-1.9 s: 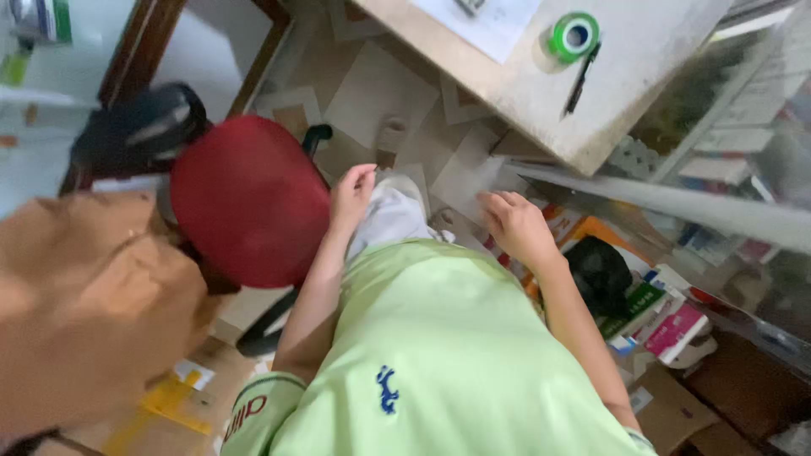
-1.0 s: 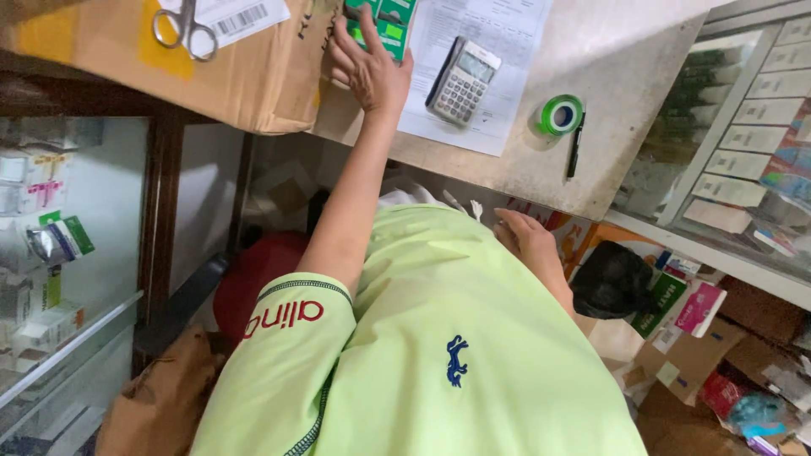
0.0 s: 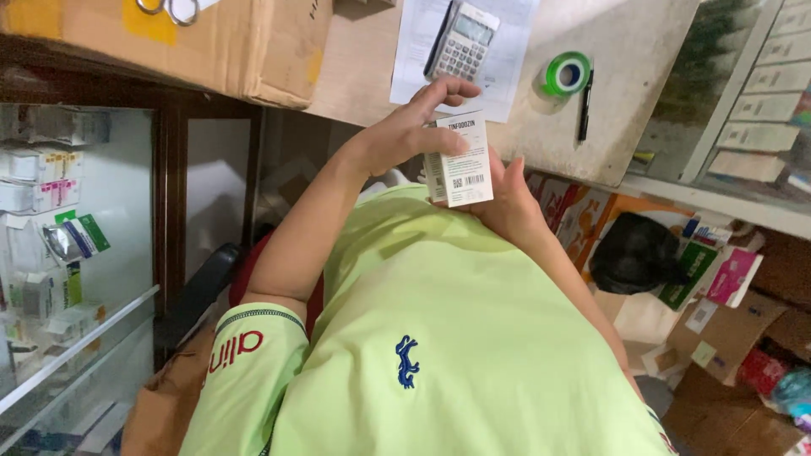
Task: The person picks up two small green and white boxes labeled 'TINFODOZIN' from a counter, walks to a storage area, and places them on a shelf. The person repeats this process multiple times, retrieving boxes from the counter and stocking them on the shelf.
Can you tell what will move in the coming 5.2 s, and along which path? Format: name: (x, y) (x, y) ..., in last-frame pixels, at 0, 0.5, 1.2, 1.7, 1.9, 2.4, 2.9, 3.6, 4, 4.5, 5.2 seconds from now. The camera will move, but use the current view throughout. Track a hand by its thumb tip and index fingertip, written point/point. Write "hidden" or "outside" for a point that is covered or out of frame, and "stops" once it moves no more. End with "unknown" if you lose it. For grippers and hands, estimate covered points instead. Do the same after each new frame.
green and white TINFODOZIN box: (464, 158) (498, 206) (591, 362) (594, 455) outside outside outside outside outside outside outside
green and white TINFODOZIN box: (435, 171) (472, 200) (578, 333) (599, 431) outside outside outside outside outside outside outside
left hand: (458, 148)/(474, 93) (499, 205)/(516, 143) (574, 345)/(579, 316) (592, 435)/(593, 415) outside/(616, 439) outside outside outside outside outside outside
right hand: (527, 157)/(459, 131) (515, 214)/(494, 171) (629, 388)/(611, 339) outside/(618, 444) outside outside outside outside outside outside outside

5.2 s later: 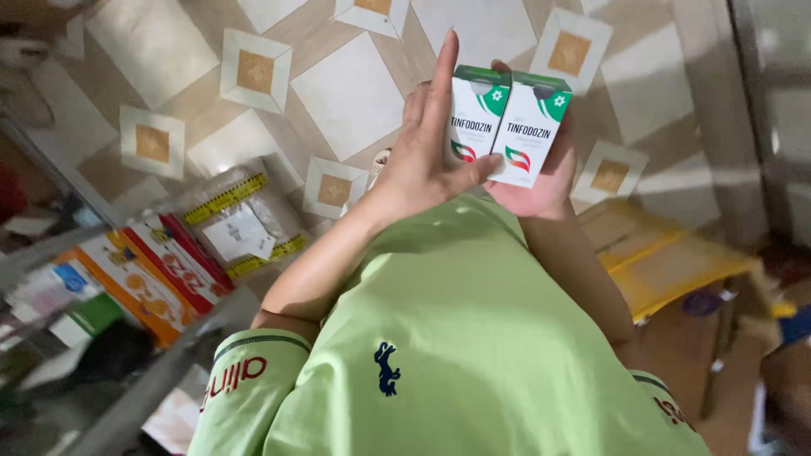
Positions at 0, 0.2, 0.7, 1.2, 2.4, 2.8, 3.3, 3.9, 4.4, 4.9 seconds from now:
green and white TINFODOZIN box: (528, 129) (537, 92) (488, 108) (419, 150) (376, 237) (381, 219) (407, 208) (443, 168) (594, 83) (727, 32)
green and white TINFODOZIN box: (475, 118) (476, 89) (431, 121) (366, 162) (322, 235) (331, 225) (358, 212) (394, 169) (536, 84) (665, 30)
left hand: (494, 166)/(440, 40) (501, 138)/(426, 18) (454, 169)/(368, 60) (389, 204)/(300, 112) (328, 271)/(289, 202) (334, 251)/(305, 179) (337, 222)/(310, 179) (288, 252)/(286, 246) (533, 166)/(515, 163) (602, 104)/(590, 116)
right hand: (566, 97)/(497, 72) (576, 49)/(495, 38) (520, 66)/(441, 68) (436, 113)/(370, 109) (403, 226)/(349, 196) (398, 194)/(349, 168) (430, 176)/(360, 162) (480, 121)/(403, 107) (653, 28)/(555, 9) outside

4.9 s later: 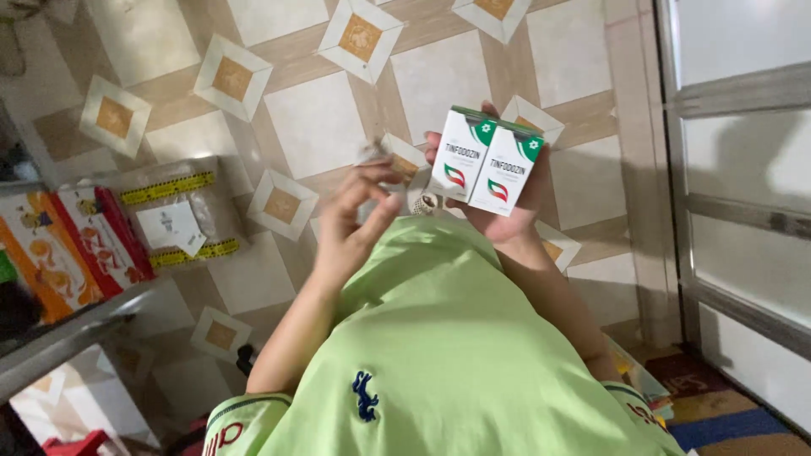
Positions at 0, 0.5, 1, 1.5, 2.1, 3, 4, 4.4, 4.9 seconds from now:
green and white TINFODOZIN box: (506, 170) (554, 40) outside outside outside outside outside outside outside
green and white TINFODOZIN box: (461, 155) (510, 23) outside outside outside outside outside outside outside
left hand: (398, 201)/(390, 208) (486, 37)/outside outside outside outside outside outside outside outside
right hand: (549, 140)/(480, 110) (616, 16)/outside outside outside outside outside unknown

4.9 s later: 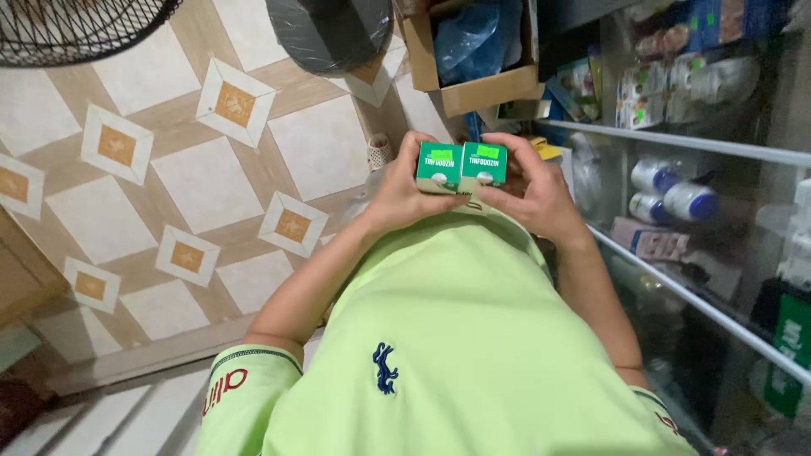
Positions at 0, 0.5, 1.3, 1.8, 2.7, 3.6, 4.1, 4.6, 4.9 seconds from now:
green and white TINFODOZIN box: (483, 167) (556, 123) (490, 69) (492, 97) (562, 56) (561, 25) (553, 34) (549, 45) (549, 45)
green and white TINFODOZIN box: (438, 167) (465, 156) (462, 143) (459, 149) (469, 77) (448, 69) (450, 72) (459, 75) (488, 73)
left hand: (463, 200)/(435, 147) (471, 165)/(475, 117) (468, 177)/(468, 92) (459, 179)/(462, 111) (464, 85)/(480, 64) (447, 78)/(451, 44) (450, 81)/(453, 49) (458, 88)/(463, 50) (485, 94)/(492, 56)
right hand: (480, 194)/(488, 135) (534, 141)/(537, 109) (481, 143)/(486, 101) (463, 160)/(465, 103) (585, 86)/(593, 82) (553, 10)/(570, 4) (545, 19)/(554, 11) (550, 19)/(572, 11) (548, 42)/(545, 40)

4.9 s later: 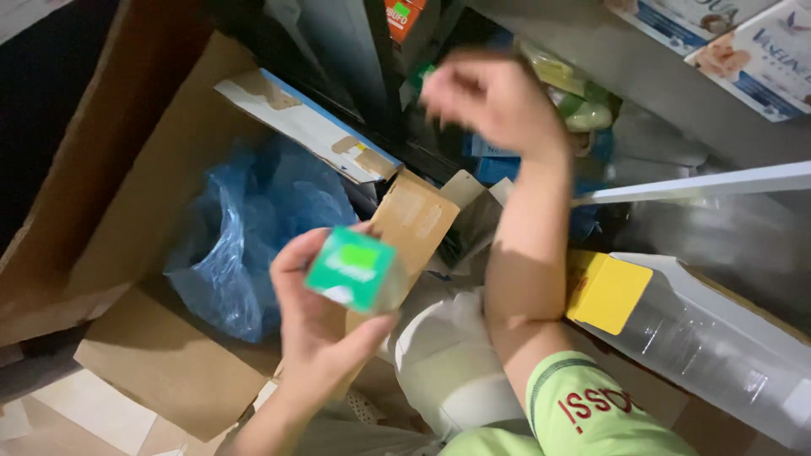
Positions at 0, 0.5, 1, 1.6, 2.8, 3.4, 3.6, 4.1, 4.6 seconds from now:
green and white TINFODOZIN box: (422, 76) (422, 76) (422, 76) (422, 76) (422, 76) (422, 76) (422, 76) (423, 98) hidden
green and white TINFODOZIN box: (356, 272) (450, 171) (456, 59) (388, 54) hidden (401, 45) (410, 43) stops
left hand: (395, 317)/(327, 234) (444, 263)/(373, 193) (405, 314)/(404, 264) (405, 306)/(409, 265) (400, 306)/(408, 266) (403, 305)/(414, 263) (400, 307)/(412, 263) stops
right hand: (434, 90)/(429, 93) (451, 206)/(449, 133) (456, 66)/(472, 32) (403, 69)/(386, 38) (400, 56)/(404, 17) (411, 36)/(418, 6) (396, 50)/outside (434, 97)/(436, 88) (396, 57)/(389, 34)

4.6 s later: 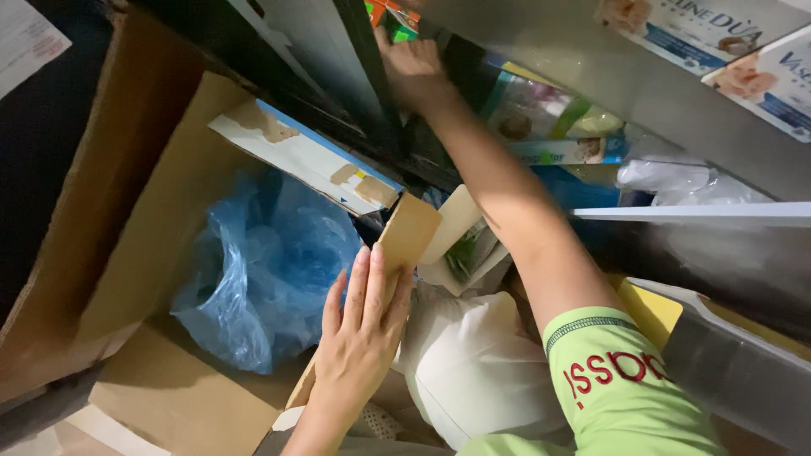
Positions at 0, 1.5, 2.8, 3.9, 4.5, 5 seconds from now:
right hand: (388, 54)/(380, 31) (408, 78)/(413, 80) (350, 313)/(352, 310) outside outside outside

